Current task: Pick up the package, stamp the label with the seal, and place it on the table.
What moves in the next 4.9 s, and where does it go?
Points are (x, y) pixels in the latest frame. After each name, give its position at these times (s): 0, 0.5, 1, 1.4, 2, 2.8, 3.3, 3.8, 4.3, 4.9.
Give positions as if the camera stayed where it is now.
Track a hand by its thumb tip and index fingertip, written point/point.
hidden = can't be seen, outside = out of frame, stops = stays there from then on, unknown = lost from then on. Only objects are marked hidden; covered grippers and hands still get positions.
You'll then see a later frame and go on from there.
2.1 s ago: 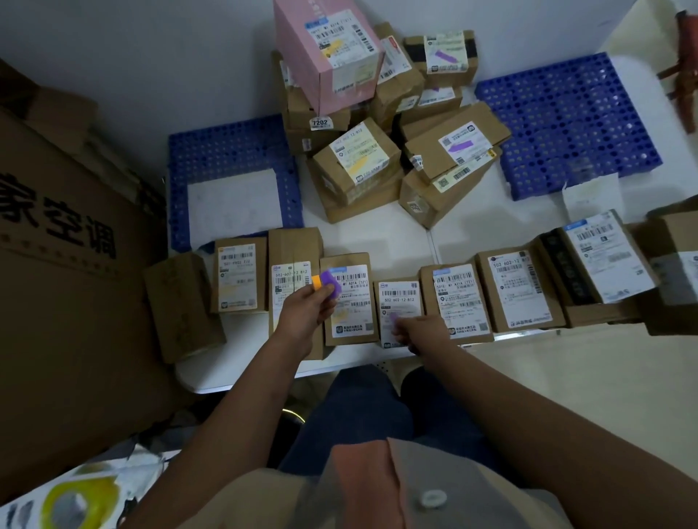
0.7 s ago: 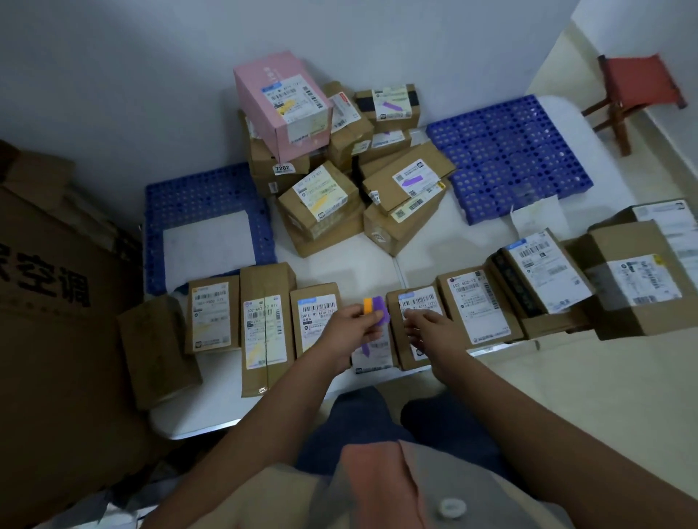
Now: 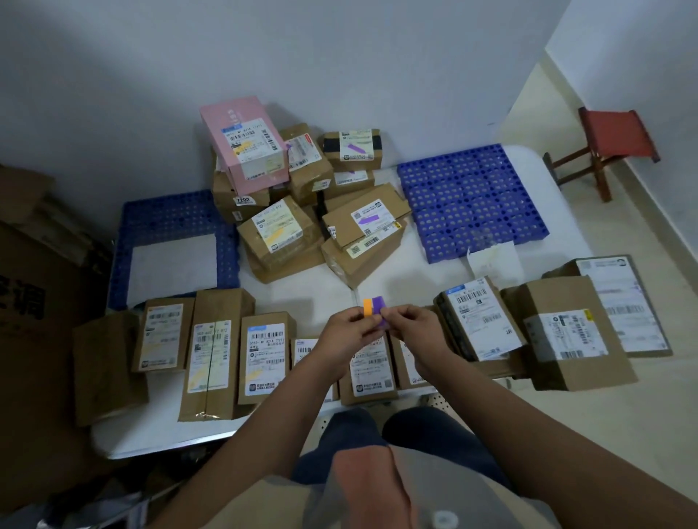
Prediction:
orange and purple sticky tab pad: (373, 307) (369, 304) (355, 304) (332, 317) (333, 363) (331, 364) (311, 360) (303, 356) (307, 339) (402, 301)
purple sticky tab: hidden hidden hidden (394, 352) (388, 393) (379, 387) (366, 361) (359, 361) stops
left hand: (380, 319)/(384, 316) (373, 316)/(375, 314) (359, 316)/(359, 313) (337, 324)/(336, 323) (335, 376)/(336, 369) (334, 378)/(334, 372) (315, 372)/(317, 366) (309, 368)/(310, 364) (314, 350)/(316, 348) (404, 310)/(405, 308)
right hand: (384, 312)/(381, 318) (383, 310)/(377, 316) (369, 315)/(364, 313) (400, 359)/(393, 362) (386, 390)/(384, 398) (374, 376)/(376, 392) (364, 354)/(366, 367) (357, 354)/(363, 368) (385, 335)/(377, 350) (415, 301)/(406, 307)

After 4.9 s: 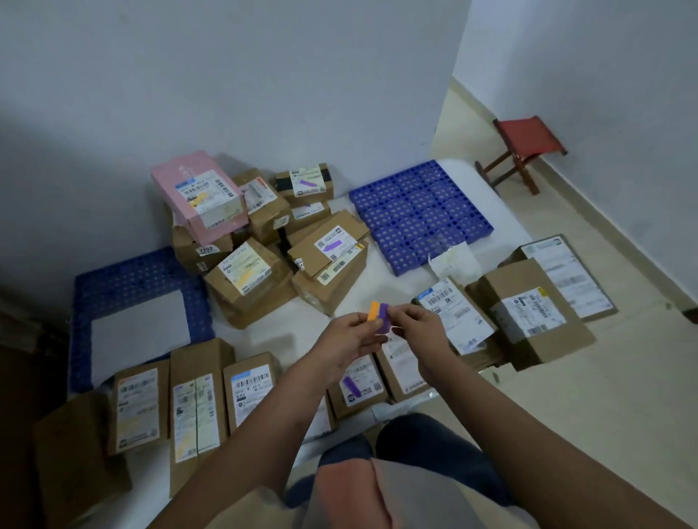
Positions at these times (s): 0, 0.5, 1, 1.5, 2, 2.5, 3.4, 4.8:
orange and purple sticky tab pad: (378, 314) (461, 301) (453, 283) (412, 305) (358, 340) (329, 332) (328, 319) (326, 317)
small box with black tape and blue-marked label: (453, 317) (451, 318) (403, 297) (337, 338) (317, 366) stops
left hand: (382, 321)/(383, 320) (442, 316)/(431, 304) (406, 323)/(372, 291) (333, 359)/(308, 336) (290, 370)/(279, 351) (328, 335)/(326, 335) (314, 322)/(318, 329) (309, 317)/(311, 331)
right hand: (390, 311)/(384, 319) (469, 292)/(461, 302) (461, 280)/(448, 283) (419, 302)/(411, 305) (366, 334)/(360, 340) (339, 328)/(332, 331) (325, 318)/(321, 322) (323, 318)/(318, 323)

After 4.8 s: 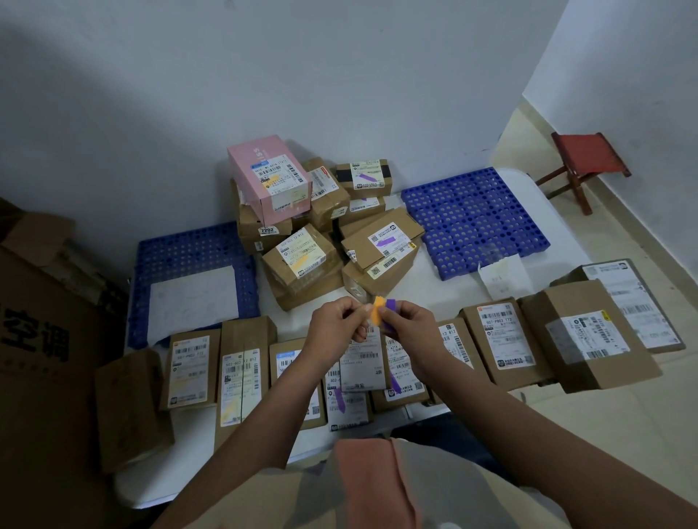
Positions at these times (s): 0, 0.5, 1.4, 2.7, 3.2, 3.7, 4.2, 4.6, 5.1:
orange and purple sticky tab pad: (384, 310) (404, 319) (446, 334) (622, 309) (593, 272) (512, 244) (462, 213) (452, 216) (442, 232)
larger brown box with yellow-marked label: (589, 335) (589, 335) (589, 335) (587, 328) (523, 264) (448, 241) (405, 234) (400, 239) (386, 238)
orange sticky tab: hidden (344, 333) (355, 368) (351, 372) stops
left hand: (367, 307)/(367, 322) (346, 327)/(345, 339) (356, 366)/(341, 375) (589, 324)/(557, 297) (534, 288)/(476, 257) (430, 236)/(424, 245) (394, 265)/(400, 255) (391, 272)/(398, 263) (389, 250)/(399, 260)
right hand: (380, 311)/(375, 315) (397, 318)/(396, 327) (439, 334)/(437, 335) (618, 303)/(612, 312) (587, 268)/(580, 268) (506, 241)/(500, 236) (456, 212)/(454, 214) (448, 212)/(443, 211) (436, 230)/(433, 230)

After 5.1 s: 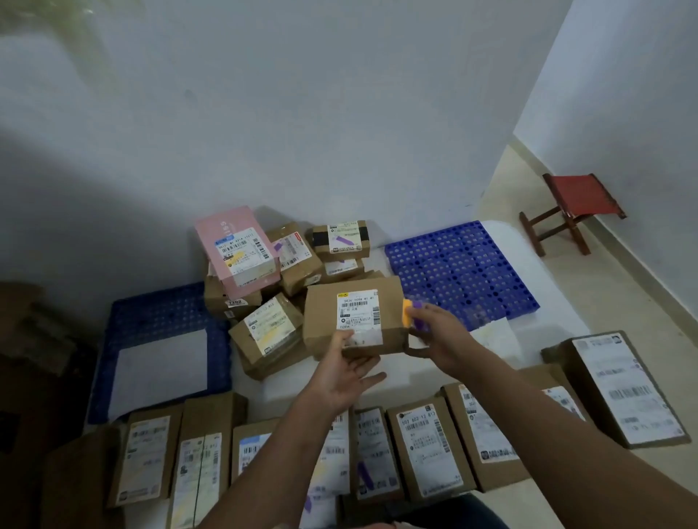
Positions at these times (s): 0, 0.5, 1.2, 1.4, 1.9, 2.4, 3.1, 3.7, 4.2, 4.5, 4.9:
orange and purple sticky tab pad: (413, 314) (408, 282) (368, 322) (355, 318) (353, 312) (352, 306) (322, 306) (278, 314) (280, 315) (290, 318) (288, 320)
larger brown box with yellow-marked label: (356, 316) (346, 291) stops
purple sticky tab: hidden hidden hidden hidden hidden hidden (367, 301) (345, 297) (343, 295) (349, 295) (349, 295)
left hand: (357, 332)/(370, 339) (364, 325)/(366, 329) (360, 317)/(363, 316) (345, 313)/(348, 312) (360, 316)/(361, 310) (360, 311)/(360, 305) (328, 307)/(329, 300) (282, 314)/(285, 313) (284, 318)/(289, 317) (294, 318)/(296, 316) (290, 322)/(291, 316)
right hand: (406, 312)/(404, 312) (404, 282)/(400, 285) (364, 325)/(362, 326) (361, 321)/(361, 322) (368, 314)/(361, 318) (369, 309)/(365, 310) (375, 300)/(374, 310) (346, 293)/(358, 297) (344, 285)/(363, 290) (367, 278)/(366, 286) (356, 316)/(340, 285)

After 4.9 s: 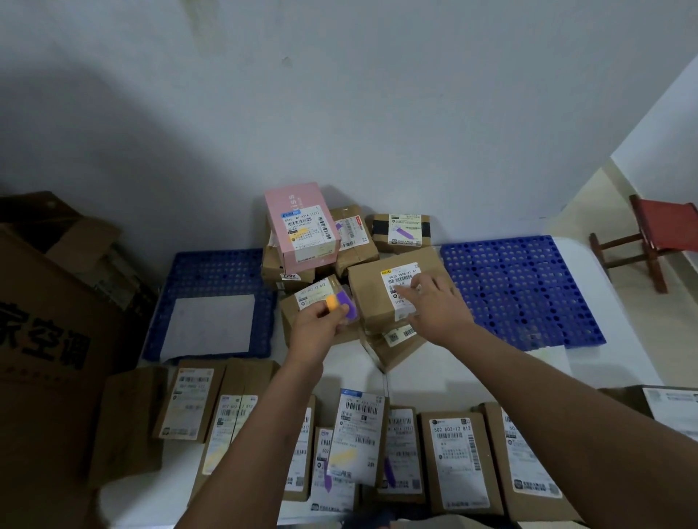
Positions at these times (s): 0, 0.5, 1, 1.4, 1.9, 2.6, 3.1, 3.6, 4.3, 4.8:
orange and purple sticky tab pad: (341, 304) (365, 326) (434, 412) (429, 418) (426, 403) (436, 427) (437, 429) (432, 421) (421, 401) (400, 399)
purple sticky tab: hidden hidden hidden hidden hidden hidden hidden hidden (478, 423) (450, 444)
left hand: (344, 306)/(345, 301) (368, 329)/(370, 325) (437, 419)/(440, 420) (434, 424)/(431, 429) (430, 409)/(430, 403) (443, 436)/(439, 427) (446, 441)/(446, 433) (440, 433)/(441, 428) (426, 407)/(431, 406) (406, 405)/(407, 406)
right hand: (408, 313)/(397, 279) (462, 332)/(467, 317) (538, 492)/(553, 477) outside/(509, 522) (481, 491)/(467, 493) (475, 456)/(470, 458) (452, 444)/(451, 449) (453, 438)/(446, 445) (480, 427)/(473, 433) (445, 436)/(456, 451)

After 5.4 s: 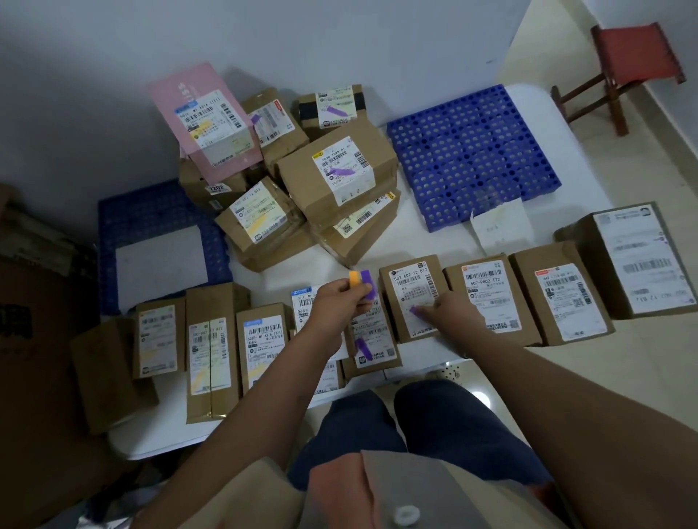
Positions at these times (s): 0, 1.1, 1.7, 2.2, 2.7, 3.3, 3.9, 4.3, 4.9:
orange and purple sticky tab pad: (361, 282) (437, 310) (456, 304) (494, 284) (504, 271) (502, 265) (495, 261) (448, 266) (442, 276)
purple sticky tab: (416, 311) hidden hidden (474, 305) stops
purple sticky tab: hidden hidden hidden hidden hidden hidden (510, 261) (514, 282) (487, 292)
left hand: (368, 285)/(369, 286) (446, 316)/(441, 312) (468, 310)/(462, 306) (507, 287)/(505, 287) (511, 275)/(513, 274) (511, 270)/(508, 267) (502, 266)/(502, 262) (456, 269)/(451, 266) (450, 278)/(446, 277)
right hand: (413, 307)/(429, 319) (540, 305)/(528, 300) (549, 296)/(535, 292) (507, 285)/(508, 286) (519, 275)/(520, 282) (520, 265)/(516, 276) (518, 266)/(515, 278) (520, 281)/(519, 287) (486, 291)/(495, 285)

